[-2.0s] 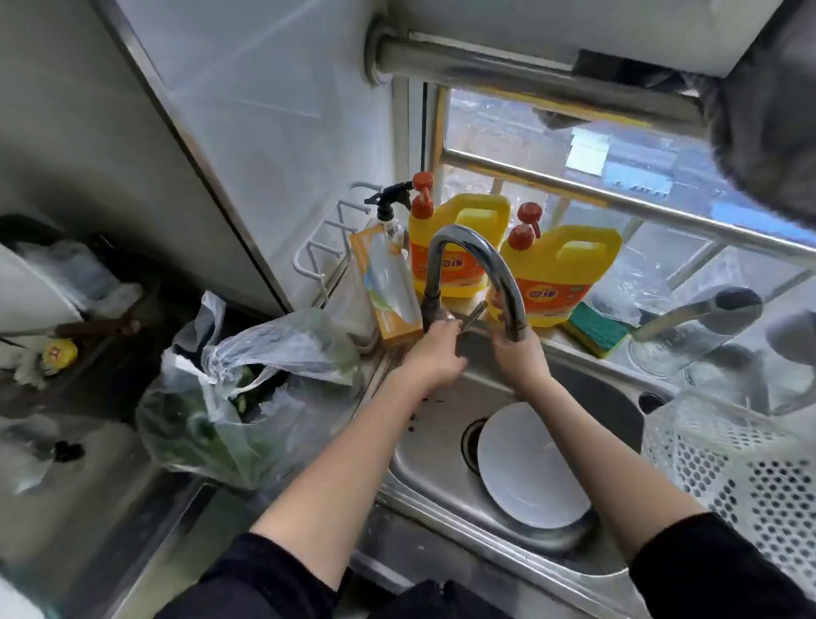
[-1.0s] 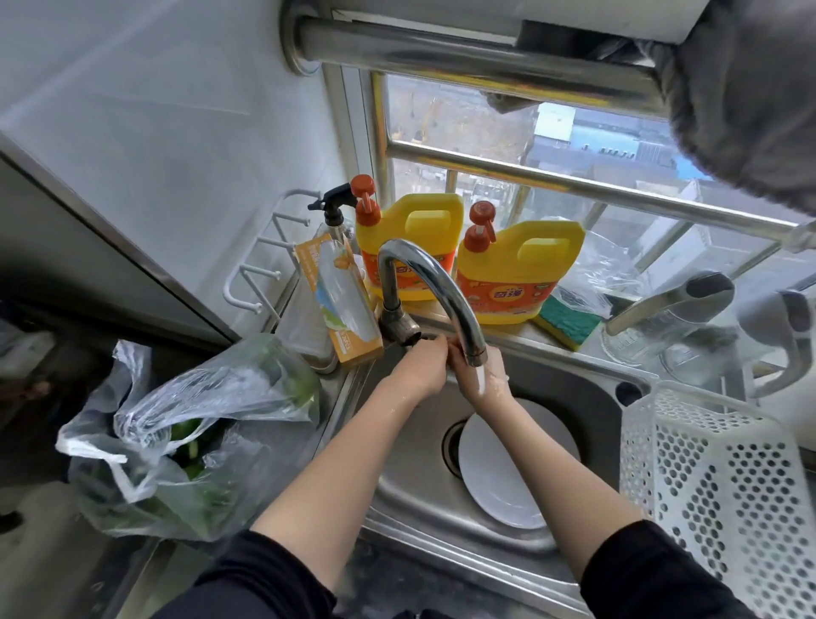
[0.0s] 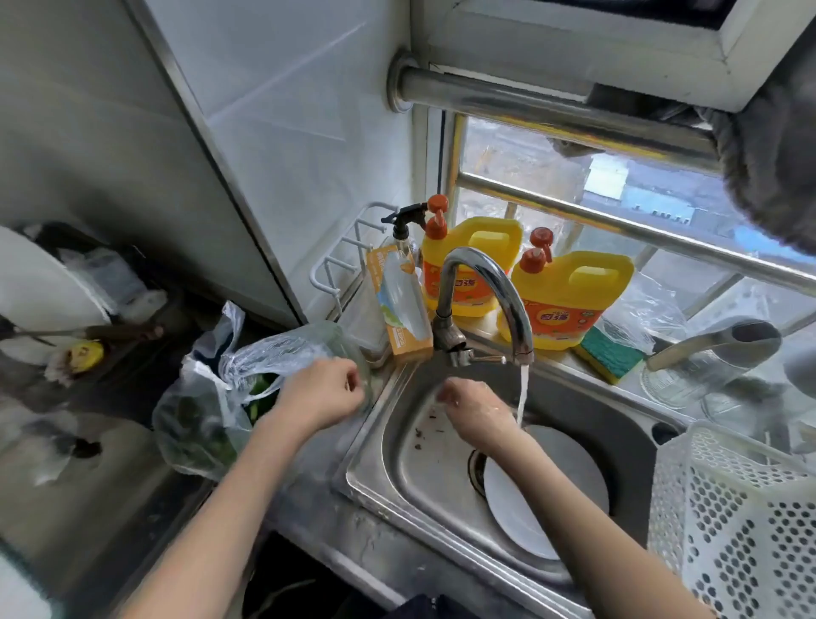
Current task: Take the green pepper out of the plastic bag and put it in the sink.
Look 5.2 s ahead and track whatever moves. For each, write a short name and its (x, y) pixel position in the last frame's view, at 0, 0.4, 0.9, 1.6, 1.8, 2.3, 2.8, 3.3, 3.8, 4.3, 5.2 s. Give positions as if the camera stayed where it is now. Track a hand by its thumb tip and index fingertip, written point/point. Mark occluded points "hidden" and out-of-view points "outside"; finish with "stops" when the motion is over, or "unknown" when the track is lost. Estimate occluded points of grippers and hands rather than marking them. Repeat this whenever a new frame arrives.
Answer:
clear plastic bag: (249, 396) (265, 405) (272, 408) (260, 406) (257, 405) (250, 395) (274, 399) (252, 402) stops
green bell pepper: hidden hidden (241, 394) (244, 382) (247, 381) (225, 388) (485, 434) (471, 433) (467, 450) (464, 489) (464, 489)
green bell pepper: hidden hidden (289, 367) (289, 367) (289, 367) (296, 367) (304, 367) (276, 375) (280, 377) (295, 371) (425, 374)
left hand: (361, 387)/(356, 394) (244, 421)/(244, 423) (201, 417)/(208, 409) (192, 378)/(206, 332) (196, 378)/(207, 330) (196, 369)/(216, 331) (292, 378)/(290, 359) (292, 400)/(259, 351) (312, 381)/(272, 348) (318, 364)/(293, 351) (439, 423)/(419, 322)
right hand: (455, 397)/(438, 394) (292, 402)/(266, 392) (329, 354)/(335, 359) (250, 405)/(278, 394) (242, 410)/(268, 408) (251, 379)/(273, 394) (489, 413)/(505, 430) (475, 419)/(486, 429) (487, 446)/(492, 458) (365, 371)/(341, 378) (408, 367)/(416, 351)

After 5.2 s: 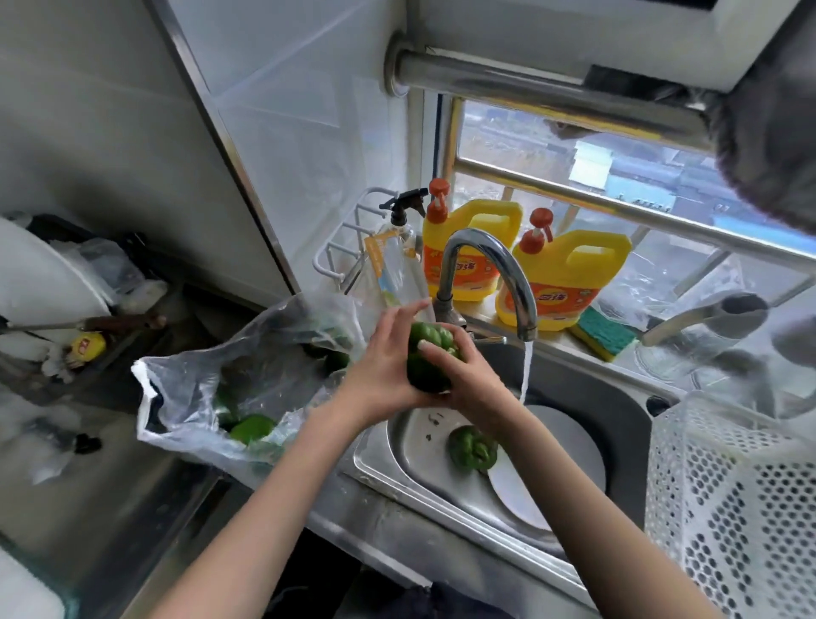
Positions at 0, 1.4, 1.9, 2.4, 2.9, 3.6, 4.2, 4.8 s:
clear plastic bag: (255, 383) (255, 383) (271, 400) (252, 413) (271, 402) (271, 402) (271, 402) (275, 395)
green bell pepper: (431, 356) (480, 400) stops
green bell pepper: (252, 429) (229, 418) (268, 445) (311, 371) (492, 391) (504, 430) (499, 439) (492, 453)
large green bell pepper: hidden hidden hidden hidden (223, 420) (223, 420) (223, 420) (252, 408)
left hand: (450, 400)/(427, 302) (299, 409)/(260, 388) (252, 436)/(249, 407) (319, 405)/(301, 320) (463, 392)/(462, 366) (477, 455)/(492, 426) (398, 389)/(421, 381) (251, 438)/(234, 381)
right hand: (417, 346)/(424, 332) (464, 413)/(450, 408) (279, 419)/(264, 405) (298, 383)/(307, 352) (475, 395)/(500, 367) (495, 432)/(509, 411) (461, 402)/(449, 393) (307, 383)/(298, 362)

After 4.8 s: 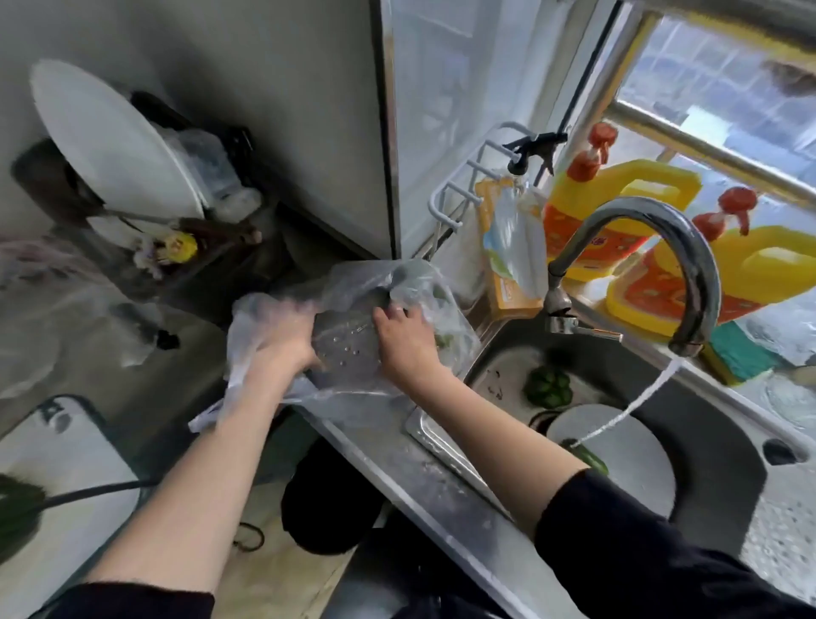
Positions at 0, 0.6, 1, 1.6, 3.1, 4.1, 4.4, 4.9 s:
clear plastic bag: (351, 338) (328, 361) (338, 350) (375, 362) (343, 370) (392, 346) (382, 345) (375, 365)
large green bell pepper: (328, 348) (364, 343) (379, 320) (507, 357) (593, 423) stops
left hand: (321, 376)/(310, 313) (378, 333)/(369, 295) (399, 336)/(383, 266) (453, 294)/(425, 326) (528, 396)/(541, 399) (428, 317)/(426, 284) (401, 308)/(422, 273) (413, 331)/(414, 262)
right hand: (388, 335)/(380, 309) (352, 310)/(361, 301) (358, 300)/(380, 283) (553, 334)/(497, 335) (597, 418)/(574, 406) (415, 342)/(443, 300) (427, 350)/(437, 318) (393, 295)/(407, 278)

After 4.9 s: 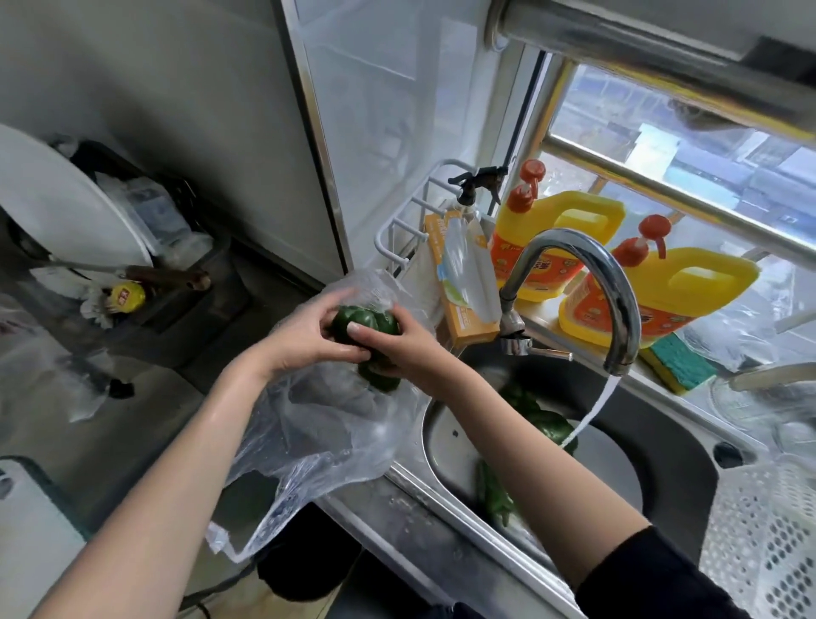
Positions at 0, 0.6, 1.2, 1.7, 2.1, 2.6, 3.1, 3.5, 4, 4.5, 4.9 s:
clear plastic bag: (331, 402) (357, 377) (327, 390) (327, 390) (327, 390) (327, 390) (327, 390) (292, 362) (318, 364) (357, 335) (363, 354)
green bell pepper: (369, 340) (556, 398) (541, 427) (553, 425) (581, 442) (563, 469) (545, 482) stops
green bell pepper: hidden (395, 356) (404, 370) (471, 421) (539, 409) (528, 433) (488, 428) stops
left hand: (367, 365)/(367, 296) (413, 383)/(388, 332) (436, 335)/(416, 359) (524, 381)/(493, 421) (573, 380)/(547, 409) (532, 453)/(525, 394) (468, 420)/(472, 417) (379, 437)/(378, 408) (309, 459)/(292, 438) (369, 381)/(374, 351) (350, 379)/(345, 348)
right hand: (344, 332)/(361, 312) (572, 377)/(558, 397) (539, 400)/(544, 420) (552, 403)/(545, 423) (595, 411)/(578, 424) (537, 481)/(563, 457) (534, 431)/(521, 421) (383, 400)/(357, 364) (399, 378)/(409, 348) (363, 371)/(364, 309) (396, 377)/(375, 346)

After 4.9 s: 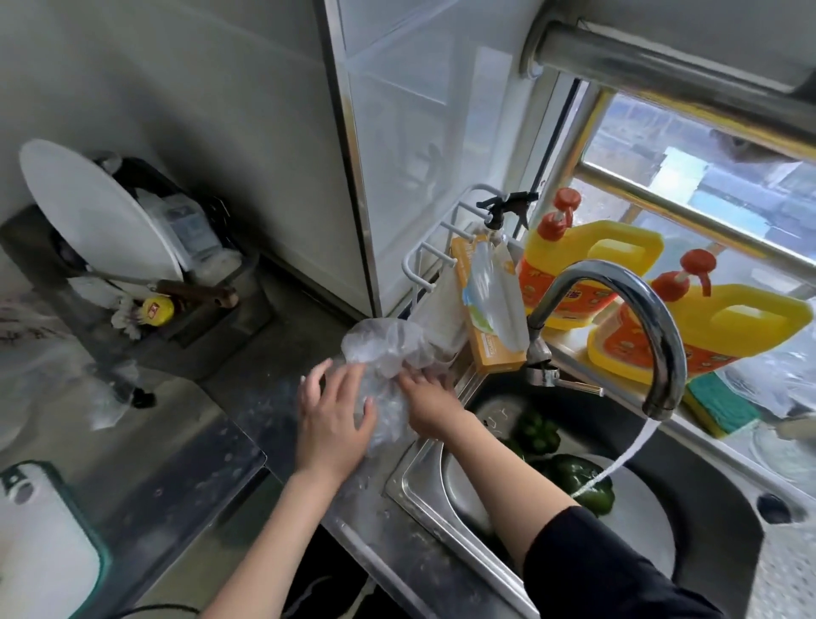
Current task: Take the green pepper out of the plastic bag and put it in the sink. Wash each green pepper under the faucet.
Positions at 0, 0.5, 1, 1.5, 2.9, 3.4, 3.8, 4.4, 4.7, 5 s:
green bell pepper: (570, 526) (570, 526) (570, 526) (556, 498) (608, 463) (609, 475) (620, 455) (639, 457) (613, 451) (600, 454)
left hand: (370, 403)/(366, 370) (383, 450)/(379, 386) (460, 434)/(467, 404) (550, 476)/(548, 459) (596, 415)/(603, 422) (608, 516)/(619, 462) (648, 500)/(640, 438) (624, 422)/(639, 427) (611, 425)/(616, 425) (594, 412)/(605, 425)
right hand: (415, 402)/(394, 368) (573, 432)/(562, 393) (598, 464)/(587, 465) (532, 527)/(565, 503) (621, 451)/(609, 443) (652, 455)/(628, 461) (654, 443)/(644, 446) (623, 428)/(637, 449) (615, 433)/(618, 436) (624, 434)/(605, 443)

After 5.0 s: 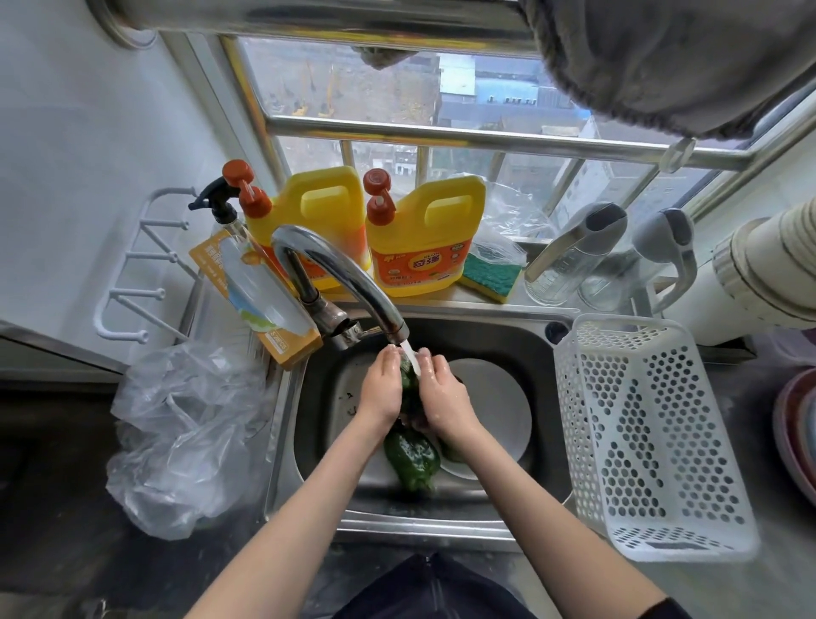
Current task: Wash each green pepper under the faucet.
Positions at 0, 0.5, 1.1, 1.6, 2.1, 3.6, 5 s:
green bell pepper: (409, 380) (401, 382) (434, 359) (431, 372) (412, 372) (415, 393) (442, 403)
left hand: (391, 348)/(410, 350) (400, 351)/(423, 362) (433, 331)/(460, 353) (419, 336)/(429, 352) (402, 353)/(427, 349) (404, 361)/(423, 363) (399, 385)/(422, 386)
right hand: (417, 352)/(418, 364) (425, 355)/(426, 345) (442, 344)/(433, 361) (449, 342)/(428, 361) (445, 323)/(434, 334) (412, 354)/(417, 353) (427, 388)/(436, 377)

